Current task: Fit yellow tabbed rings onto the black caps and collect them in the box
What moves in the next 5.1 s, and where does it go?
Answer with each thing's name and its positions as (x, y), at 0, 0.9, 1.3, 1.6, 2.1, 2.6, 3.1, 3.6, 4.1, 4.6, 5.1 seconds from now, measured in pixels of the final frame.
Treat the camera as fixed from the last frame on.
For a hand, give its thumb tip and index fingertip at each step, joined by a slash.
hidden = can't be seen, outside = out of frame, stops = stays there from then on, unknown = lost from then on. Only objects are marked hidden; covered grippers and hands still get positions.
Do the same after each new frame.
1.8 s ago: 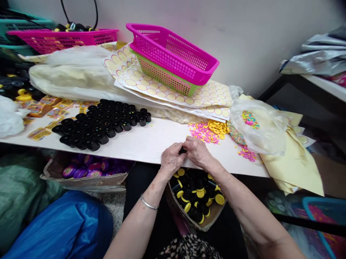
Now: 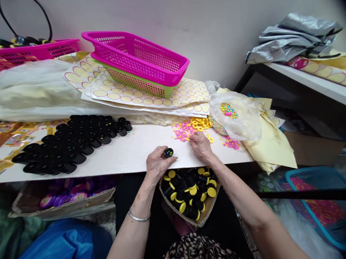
yellow tabbed ring: (211, 140) (211, 140) (211, 140) (211, 140) (211, 140) (211, 140) (211, 140) (211, 140) (211, 139) (170, 151) (167, 152)
left hand: (176, 157)/(169, 149) (174, 157)/(171, 151) (174, 157)/(171, 152) (174, 159)/(170, 150) (174, 157)/(171, 152) (174, 158)/(171, 152) (173, 157)/(172, 152) (171, 158)/(172, 154) (174, 157)/(171, 153) (171, 158)/(170, 155) (164, 158)/(166, 155)
right hand: (192, 141)/(189, 142) (191, 141)/(189, 143) (186, 149)/(185, 151) (183, 149)/(184, 151) (185, 146)/(181, 149) (185, 143)/(182, 145) (171, 150)/(171, 155) (171, 153)/(168, 157) (207, 139)/(210, 136) (169, 155)/(169, 149) (167, 157)/(166, 154)

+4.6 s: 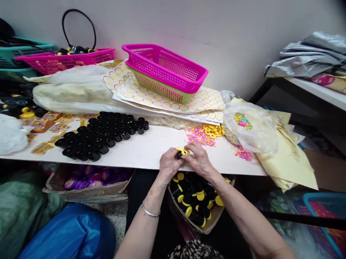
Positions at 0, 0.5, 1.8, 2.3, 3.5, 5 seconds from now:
black cap: (179, 155) (180, 156) (183, 156) (197, 186) outside (220, 245)
yellow tabbed ring: (184, 152) (181, 153) (183, 153) (197, 182) (226, 255) (219, 240)
left hand: (184, 159)/(182, 156) (177, 158)/(180, 156) (182, 147)/(182, 154) (200, 187)/(200, 178) outside/(229, 255) (223, 255)/(223, 244)
right hand: (183, 156)/(183, 150) (180, 157)/(180, 154) (183, 145)/(185, 151) (205, 184)/(203, 181) outside/(226, 256) outside/(218, 236)

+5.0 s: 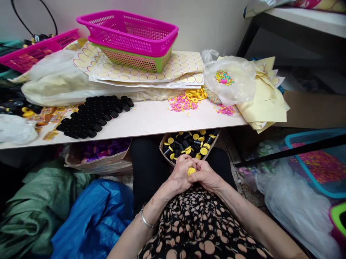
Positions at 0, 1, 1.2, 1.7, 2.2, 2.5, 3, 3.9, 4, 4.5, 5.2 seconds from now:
black cap: (191, 173) (188, 169) (180, 155) hidden hidden hidden hidden hidden hidden hidden hidden
yellow tabbed ring: (191, 171) (188, 167) (180, 152) hidden hidden hidden hidden hidden hidden hidden hidden
black cap: hidden hidden hidden hidden hidden (108, 112) (149, 119) (153, 120) stops
left hand: (196, 181)/(196, 174) (192, 175)/(193, 169) (175, 165)/(180, 151) (139, 135)/(141, 132) (114, 114)/(110, 118) (115, 111)/(110, 117) (151, 121)/(150, 119) (156, 123)/(154, 118) (157, 123)/(152, 117) (158, 124)/(156, 121) (157, 123)/(155, 121)
right hand: (189, 180)/(188, 168) (184, 171)/(182, 162) (174, 158)/(176, 148) (175, 141)/(175, 138) (193, 114)/(189, 114) (198, 109)/(195, 108) (194, 108)/(192, 111) (188, 118)/(187, 120) (188, 116)/(187, 119) (171, 116)/(170, 118) (172, 120)/(170, 122)

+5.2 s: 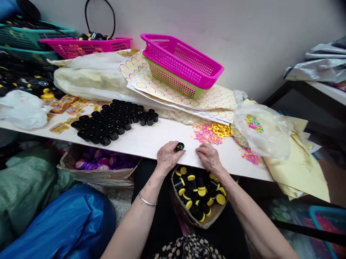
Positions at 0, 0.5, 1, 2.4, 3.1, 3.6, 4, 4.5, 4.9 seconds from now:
yellow tabbed ring: hidden hidden hidden (193, 147) (181, 145) (183, 145) (182, 145) (183, 148) (182, 148)
left hand: (184, 151)/(182, 147) (184, 152)/(182, 147) (181, 151)/(182, 147) (175, 152)/(176, 141) (177, 141)/(177, 145) (183, 143)/(184, 144) (182, 143)/(183, 145) (183, 138)/(182, 146) (187, 154)/(187, 148)
right hand: (198, 151)/(195, 152) (193, 145)/(190, 147) (181, 145)/(179, 149) (194, 150)/(194, 147) (180, 148)/(180, 145) (181, 148)/(180, 145) (185, 140)/(182, 145) (184, 139)/(183, 145) (184, 144)/(185, 149)

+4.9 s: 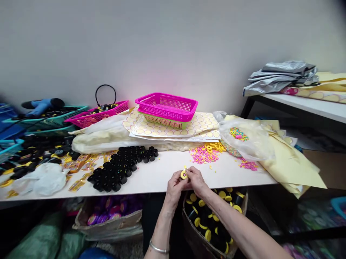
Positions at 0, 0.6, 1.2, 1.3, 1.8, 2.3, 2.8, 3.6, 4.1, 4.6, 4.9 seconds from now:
black cap: (184, 176) (226, 235) (241, 255) (244, 257) (239, 253) (202, 211) hidden hidden hidden hidden hidden
yellow tabbed ring: (184, 174) (226, 234) (241, 253) (244, 254) (239, 250) (201, 208) hidden hidden hidden hidden hidden
cardboard box of black and yellow caps: (214, 218) (214, 218) (214, 218) (214, 218) (214, 218) (224, 213) (219, 209) (215, 211) (214, 206) (219, 217) (215, 218)
left hand: (189, 178)/(188, 173) (235, 244)/(234, 230) outside/(250, 258) outside/(251, 256) outside/(250, 254) (207, 217)/(201, 201) (202, 196)/(198, 196) (190, 210)/(191, 212) unknown
right hand: (185, 170)/(187, 174) (232, 236)/(217, 224) outside/(228, 239) outside/(228, 239) outside/(229, 243) (225, 251)/(227, 236) (225, 256)/(228, 256) (252, 194)/(251, 191) (255, 211)/(256, 204) (258, 216)/(253, 210) (234, 190)/(234, 189)

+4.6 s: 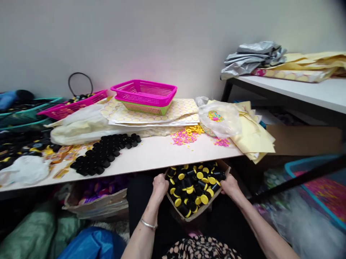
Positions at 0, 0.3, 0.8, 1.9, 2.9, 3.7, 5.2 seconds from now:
left hand: (163, 183)/(167, 182) (152, 175)/(154, 178) (130, 147)/(127, 145) (164, 155)/(161, 151) (165, 156)/(163, 151) (163, 156)/(164, 152) (166, 154)/(165, 152)
right hand: (222, 182)/(220, 179) (203, 164)/(204, 163) (190, 145)/(187, 145) (168, 149)/(168, 151) (172, 150)/(172, 153) (161, 151)/(161, 155) (168, 143)/(169, 141)

